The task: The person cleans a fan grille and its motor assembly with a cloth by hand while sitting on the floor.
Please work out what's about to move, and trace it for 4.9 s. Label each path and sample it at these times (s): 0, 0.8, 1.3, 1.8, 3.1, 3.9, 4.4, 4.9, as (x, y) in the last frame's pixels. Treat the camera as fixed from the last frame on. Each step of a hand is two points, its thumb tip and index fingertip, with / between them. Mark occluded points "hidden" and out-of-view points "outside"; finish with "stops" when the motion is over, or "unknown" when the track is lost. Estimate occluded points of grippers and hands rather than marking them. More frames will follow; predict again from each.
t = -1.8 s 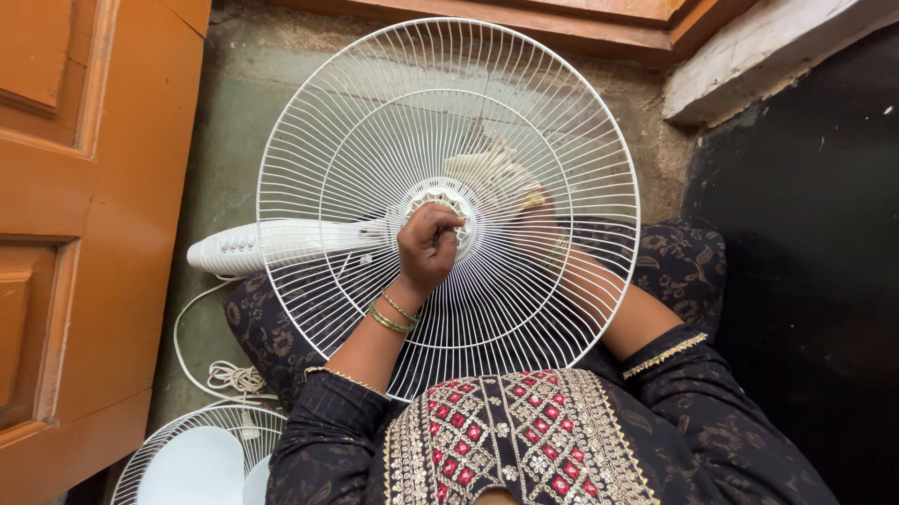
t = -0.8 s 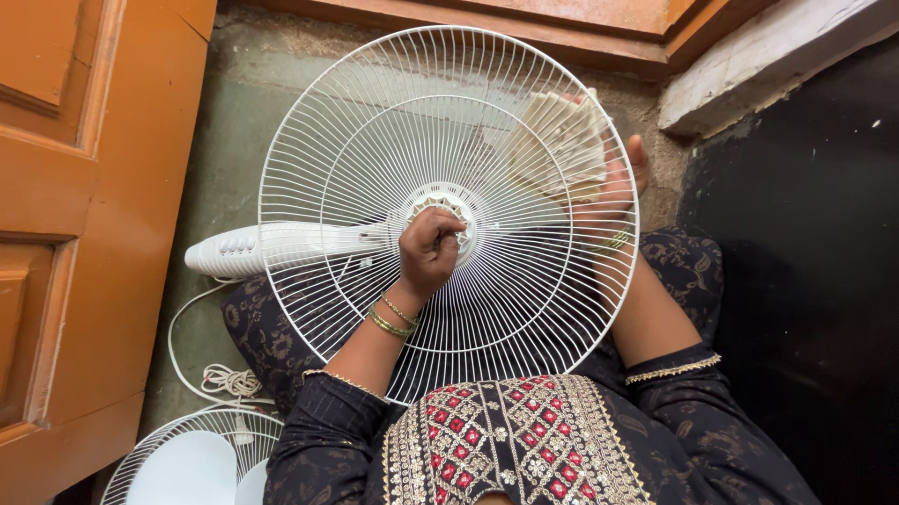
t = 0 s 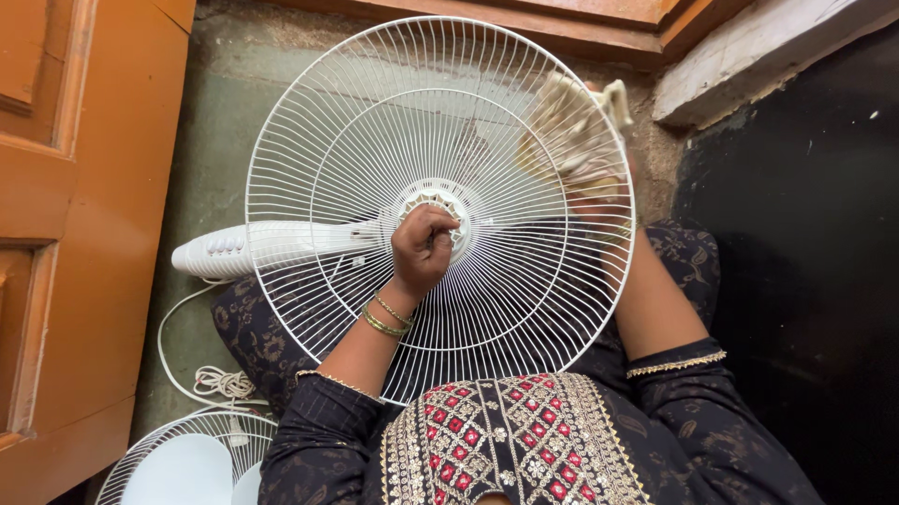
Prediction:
cream cleaning cloth: (573, 132) (484, 183) (523, 132) (582, 108) (551, 128) (519, 144) (490, 171) (490, 179)
right hand: (595, 124)/(575, 98) (514, 174)/(506, 164) (541, 138)/(533, 125) (617, 109)/(611, 88) (573, 105)/(555, 104) (521, 163)/(528, 129) (490, 172)/(499, 160) (503, 176)/(510, 169)

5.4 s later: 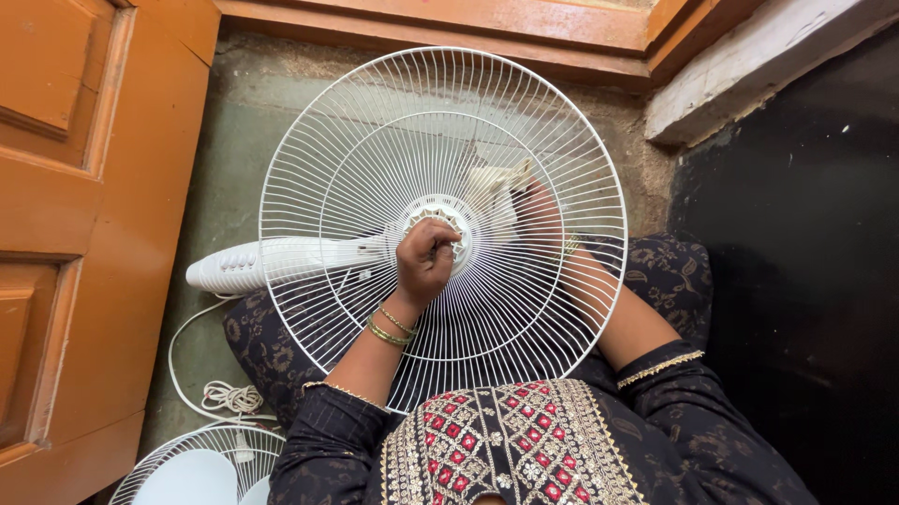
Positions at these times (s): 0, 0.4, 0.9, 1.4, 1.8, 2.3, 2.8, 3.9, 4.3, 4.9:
cream cleaning cloth: (497, 194) (518, 173) (538, 165) (579, 132) (576, 140) (580, 162) (574, 166) (528, 190) (517, 188) (490, 207)
right hand: (494, 190)/(500, 187) (535, 174)/(539, 174) (548, 165)/(551, 158) (591, 138)/(594, 119) (572, 153)/(577, 128) (603, 158)/(586, 124) (588, 149)/(578, 134) (544, 175)/(532, 156) (534, 169)/(522, 153) (503, 207)/(492, 195)

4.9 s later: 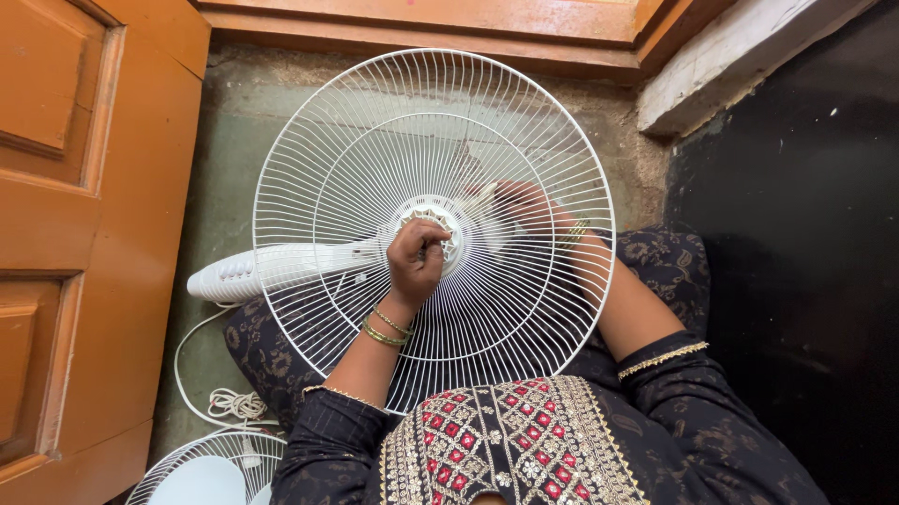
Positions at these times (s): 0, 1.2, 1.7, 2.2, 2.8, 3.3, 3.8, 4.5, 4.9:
cream cleaning cloth: (483, 206) (482, 206) (472, 211) (477, 196) (494, 188) (486, 190) (499, 181) (469, 198) (485, 184)
right hand: (497, 205)/(485, 195) (486, 200)/(483, 196) (473, 208)/(471, 202) (478, 196)/(476, 187) (505, 168)/(504, 159) (496, 181)/(493, 174) (515, 162)/(514, 153) (449, 207)/(457, 197) (486, 174)/(492, 166)

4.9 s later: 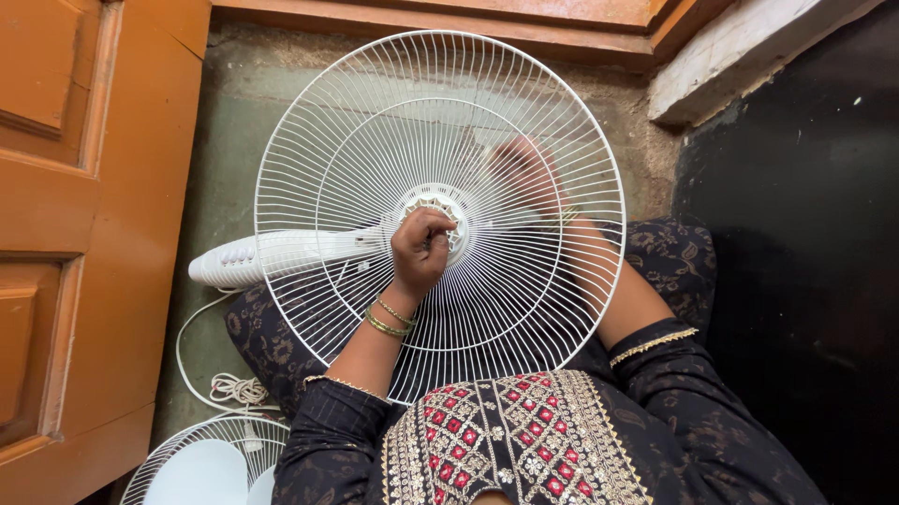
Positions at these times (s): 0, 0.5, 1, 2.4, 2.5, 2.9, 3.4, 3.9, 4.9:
white fan grille with motor assembly: (431, 219) (426, 217) (424, 220) (431, 208) (429, 207) (435, 198) (429, 168) (436, 159) (438, 143)
cream cleaning cloth: (490, 167) (573, 152) (582, 202) (600, 172) (594, 167) (599, 165) (594, 141) (597, 153) (598, 144)
left hand: (442, 229)/(449, 225) (437, 224)/(444, 222) (437, 229)/(445, 226) (337, 314)/(340, 283) (336, 309)/(344, 287) (343, 289)/(313, 252) (335, 263)/(307, 217) (349, 240)/(350, 212) (486, 271)/(462, 253)
right hand: (492, 156)/(497, 148) (621, 134)/(591, 103) (582, 203)/(580, 155) (586, 175)/(606, 158) (582, 171)/(602, 153) (582, 148)/(599, 131) (584, 133)/(607, 114) (584, 141)/(610, 119) (588, 137)/(612, 120)

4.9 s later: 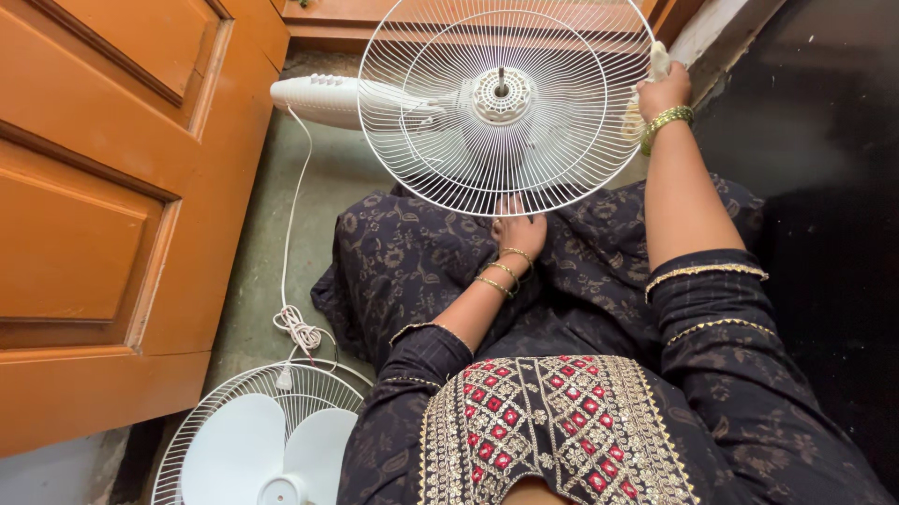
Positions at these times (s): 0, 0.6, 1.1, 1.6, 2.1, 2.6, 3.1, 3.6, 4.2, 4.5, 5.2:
white fan grille with motor assembly: (500, 97) (501, 101) (496, 115) (494, 110) (487, 106) (489, 111) (491, 118) (489, 107) stops
cream cleaning cloth: (646, 87) (646, 92) (641, 105) (637, 95) (640, 89) (644, 92) (664, 82) (469, 139) (442, 180) (426, 200) (427, 194)
left hand: (541, 211)/(518, 198) (511, 231)/(498, 216) (479, 242)/(499, 223) (318, 124)/(312, 109) (335, 124)/(343, 103) (362, 126)/(357, 95) (346, 130)/(355, 101) (352, 130)/(358, 103) (346, 125)/(352, 100) stops
right hand: (637, 80)/(658, 64) (639, 83)/(657, 70) (633, 97)/(648, 78) (629, 89)/(642, 63) (631, 83)/(644, 55) (636, 89)/(646, 69) (654, 86)/(662, 80) (460, 140)/(471, 114) (445, 182)/(439, 163) (436, 203)/(421, 183) (436, 195)/(422, 178)

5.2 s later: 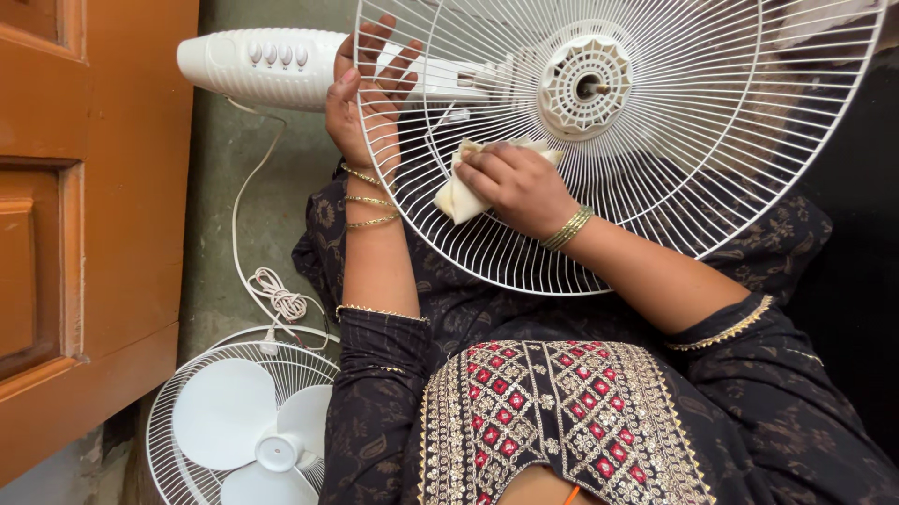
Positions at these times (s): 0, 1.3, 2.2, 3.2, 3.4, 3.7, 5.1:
cream cleaning cloth: (469, 187) (501, 154) (502, 128) (481, 151) (479, 150) (467, 152) (465, 153)
left hand: (351, 74)/(366, 25) (358, 84)/(388, 9) (355, 81)/(387, 10) (388, 68)/(369, 18) (412, 64)/(378, 6) (581, 115)/(587, 69) (572, 107)/(578, 70)
right hand: (480, 186)/(464, 163) (509, 140)/(502, 119) (503, 136)/(500, 90) (473, 172)/(470, 111) (471, 172)/(468, 110) (478, 167)/(461, 113) (474, 168)/(461, 115)

